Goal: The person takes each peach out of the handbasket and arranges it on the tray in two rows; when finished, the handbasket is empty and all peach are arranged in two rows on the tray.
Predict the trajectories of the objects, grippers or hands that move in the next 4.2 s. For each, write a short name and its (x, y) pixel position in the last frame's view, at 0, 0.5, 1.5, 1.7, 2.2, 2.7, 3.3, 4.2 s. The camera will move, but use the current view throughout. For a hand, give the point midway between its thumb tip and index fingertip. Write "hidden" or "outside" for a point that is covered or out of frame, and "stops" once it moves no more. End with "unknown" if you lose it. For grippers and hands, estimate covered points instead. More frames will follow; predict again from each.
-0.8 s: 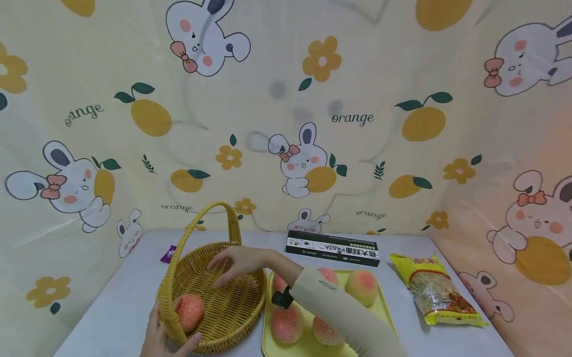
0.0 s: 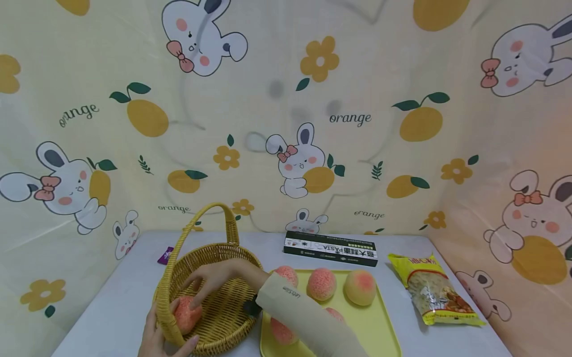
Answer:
pink peach: (187, 313) (187, 314) (187, 315) (188, 314) (189, 314) (197, 309) (204, 293) (209, 284)
right hand: (192, 295) (183, 303) (177, 311) (179, 312) (182, 315) (194, 308) (202, 291) (209, 281)

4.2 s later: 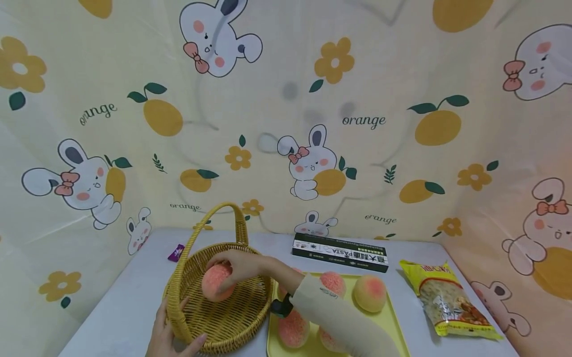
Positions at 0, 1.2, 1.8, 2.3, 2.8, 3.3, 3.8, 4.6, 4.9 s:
pink peach: (218, 283) (250, 275) (267, 272) (293, 270) (309, 280) (325, 283) (337, 285) (371, 298) (379, 316)
right hand: (218, 280) (250, 272) (268, 267) (295, 266) (311, 276) (326, 277) (340, 280) (372, 293) (380, 308)

